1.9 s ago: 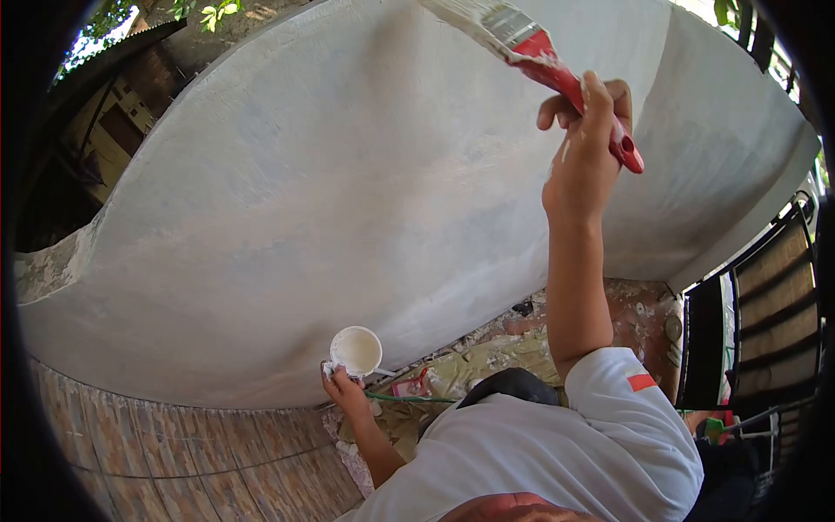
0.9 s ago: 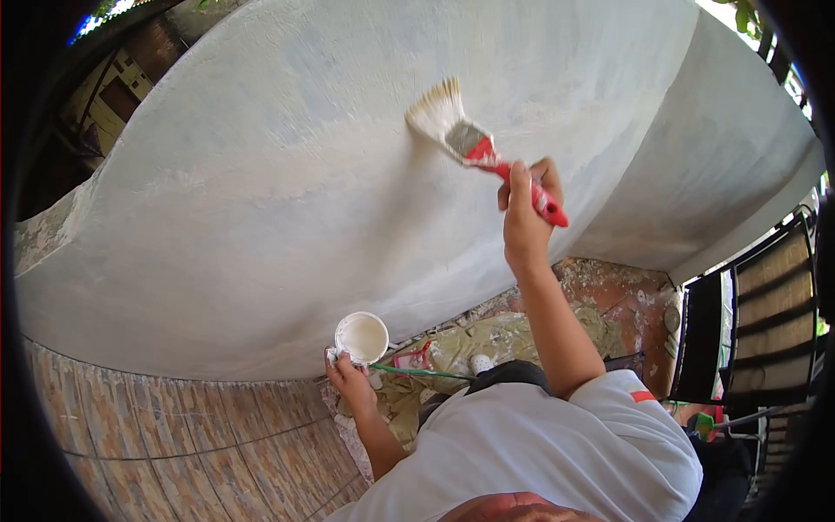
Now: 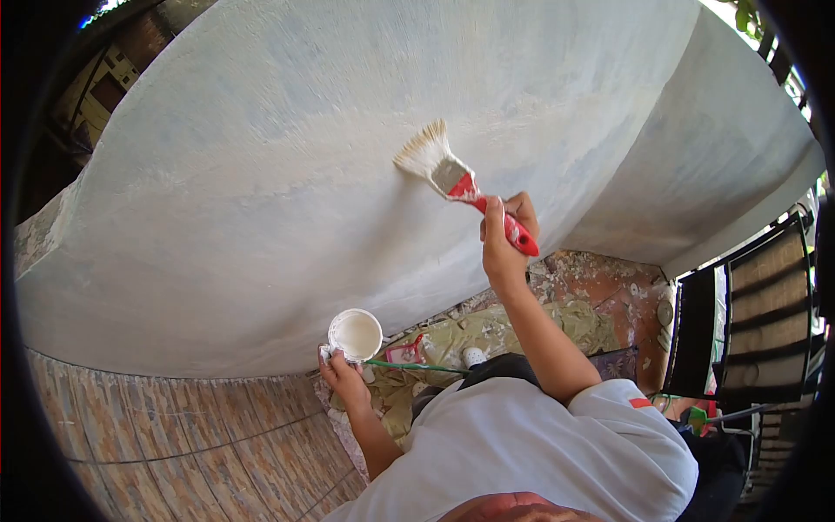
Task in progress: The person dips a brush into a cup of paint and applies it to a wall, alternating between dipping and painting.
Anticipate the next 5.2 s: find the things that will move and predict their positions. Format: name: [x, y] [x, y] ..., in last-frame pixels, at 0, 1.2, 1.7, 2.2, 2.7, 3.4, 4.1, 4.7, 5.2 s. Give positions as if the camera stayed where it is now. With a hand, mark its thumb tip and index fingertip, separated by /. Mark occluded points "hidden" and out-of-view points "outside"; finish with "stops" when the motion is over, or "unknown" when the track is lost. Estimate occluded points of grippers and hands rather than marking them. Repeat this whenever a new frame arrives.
red-handled paintbrush: [465, 191] [644, 111] [574, 184] [662, 32] [589, 141] [594, 111] [583, 152] [513, 102] [493, 136]
white plastic paint cup: [355, 335] [356, 321] [372, 317] [376, 312] [372, 317] [372, 325] [374, 323] [371, 329] [357, 336]
left hand: [333, 351]/[331, 344] [337, 336]/[333, 329] [349, 331]/[350, 325] [355, 326]/[350, 317] [352, 333]/[347, 325] [353, 340]/[344, 332] [354, 338]/[351, 331] [351, 347]/[348, 341] [338, 355]/[340, 355]
right hand: [492, 197]/[499, 219] [668, 135]/[663, 152] [595, 186]/[593, 202] [692, 36]/[686, 51] [620, 146]/[621, 169] [626, 116]/[630, 140] [610, 153]/[613, 172] [550, 114]/[557, 142] [546, 146]/[547, 175]

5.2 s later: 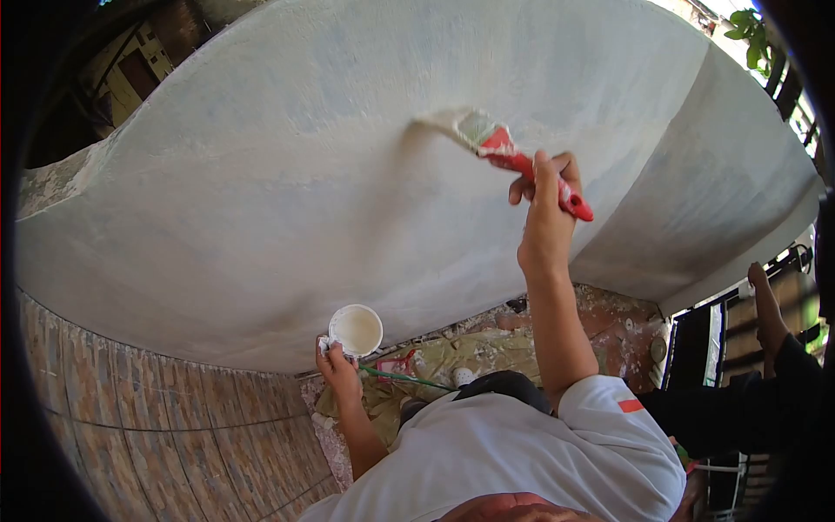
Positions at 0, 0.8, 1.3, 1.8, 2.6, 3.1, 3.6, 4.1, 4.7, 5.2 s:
red-handled paintbrush: [500, 149] [408, 318] [294, 378] [290, 384] [296, 366] [304, 366] [313, 371] [320, 374] [329, 381] [325, 384]
white plastic paint cup: [355, 330] [285, 364] [278, 383] [293, 373] [300, 364] [300, 367] [304, 369] [312, 371] [315, 378] [311, 383]
left hand: [334, 345]/[337, 346] [267, 372]/[270, 371] [261, 391]/[259, 380] [271, 378]/[268, 367] [277, 368]/[277, 360] [279, 369]/[280, 371] [282, 372]/[284, 373] [290, 371]/[292, 372] [296, 382]/[295, 368] [296, 388]/[298, 381]
right hand: [544, 160]/[544, 186] [432, 315]/[436, 329] [305, 370]/[318, 378] [285, 386]/[295, 381] [295, 367]/[306, 365] [305, 363]/[318, 365] [316, 366]/[331, 370] [329, 367]/[339, 374] [343, 370]/[353, 379] [338, 371]/[348, 380]

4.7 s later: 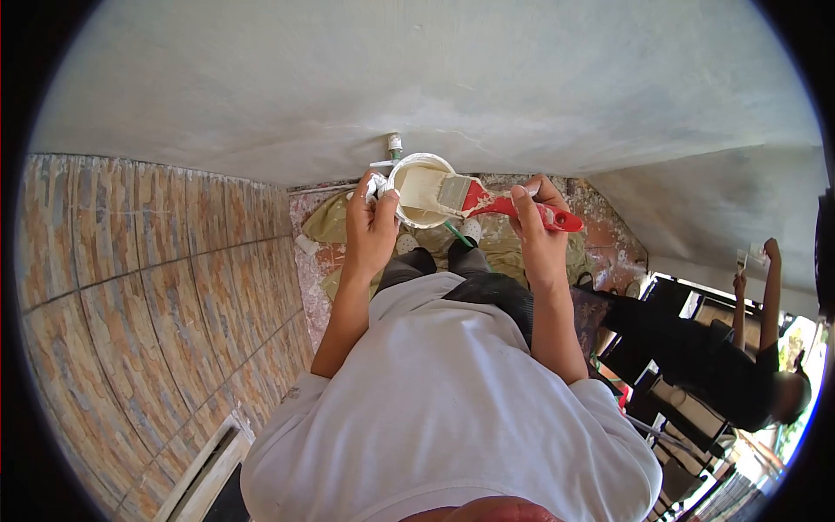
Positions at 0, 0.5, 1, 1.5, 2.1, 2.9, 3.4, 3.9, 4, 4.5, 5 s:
red-handled paintbrush: [478, 200] [469, 203] [460, 205] [475, 201] [487, 198] [697, 172] [793, 150] [708, 155] [756, 148] [716, 147] hidden
white plastic paint cup: [423, 191] [417, 197] [414, 194] [405, 186] [414, 184] [522, 142] [514, 139] [519, 135] [517, 134] [507, 140] [511, 139]
left hand: [393, 192]/[384, 171] [389, 201]/[391, 191] [386, 199]/[379, 174] [378, 190]/[370, 169] [384, 190]/[389, 187] [498, 145]/[502, 148] [496, 142]/[491, 141] [502, 137]/[496, 135] [500, 136]/[494, 134] [488, 146]/[483, 143] [495, 146]/[485, 139]
right hand: [514, 189]/[521, 206] [510, 189]/[517, 206] [501, 195]/[501, 213] [514, 198]/[519, 217] [525, 201]/[518, 213] [713, 195]/[704, 194] [793, 175]/[787, 171] [716, 168]/[710, 175] [762, 167]/[757, 172] [722, 164]/[716, 171] [814, 176]/[810, 171]

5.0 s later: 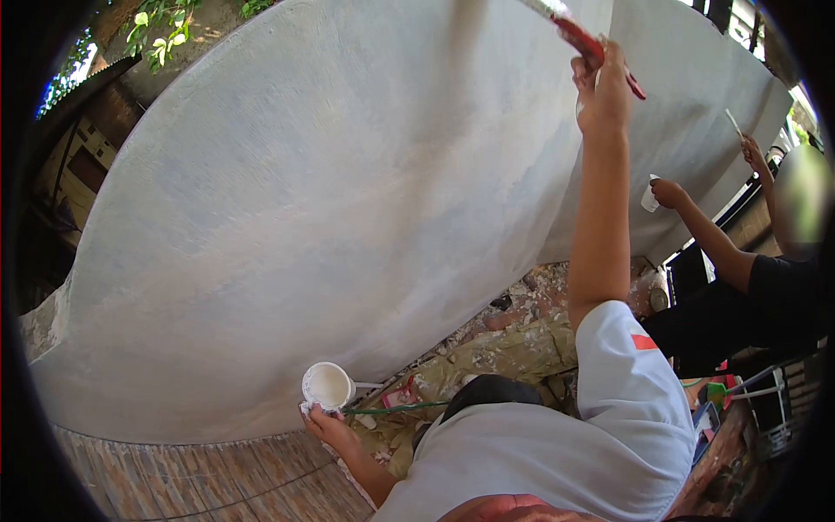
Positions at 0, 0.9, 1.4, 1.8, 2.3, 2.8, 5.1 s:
red-handled paintbrush: [571, 33] outside [519, 245] [596, 24] [506, 264] hidden [526, 225]
right hand: [601, 46]/[593, 52] [610, 19]/[607, 29] [536, 233]/[540, 242] [602, 7]/[597, 27] [520, 250]/[523, 262] [559, 59]/[554, 74] [538, 216]/[544, 227]

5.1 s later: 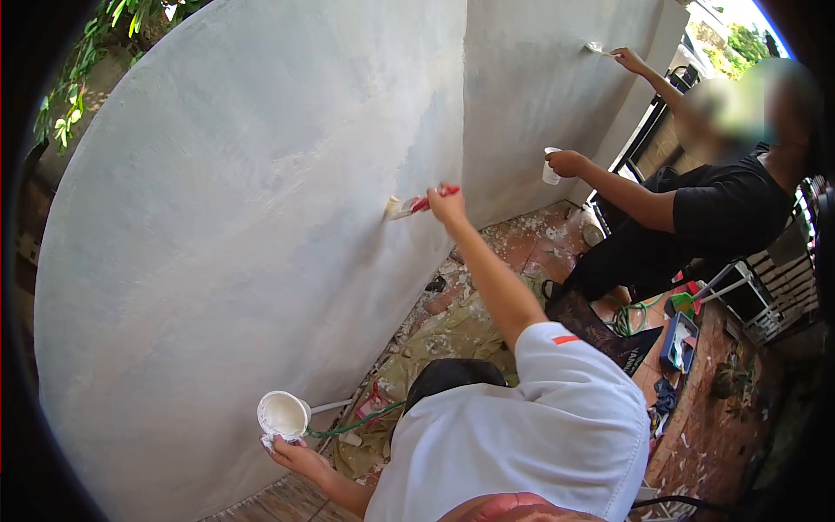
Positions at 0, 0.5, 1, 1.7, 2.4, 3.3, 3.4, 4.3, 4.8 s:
red-handled paintbrush: [419, 204] outside [430, 211] [415, 203] [422, 42] [401, 36] [399, 35] [421, 161] [428, 208]
white plastic paint cup: [283, 416] [278, 413] [282, 415] [285, 405] [281, 402] [278, 388] stops
left hand: [272, 437]/[267, 430] [269, 435]/[265, 428] [271, 437]/[265, 429] [275, 425]/[275, 420] [270, 420]/[269, 415] unknown
right hand: [428, 191]/[438, 200] outside/[435, 9] [428, 197]/[440, 203] [432, 198]/[431, 207] [451, 35]/[450, 51] unknown

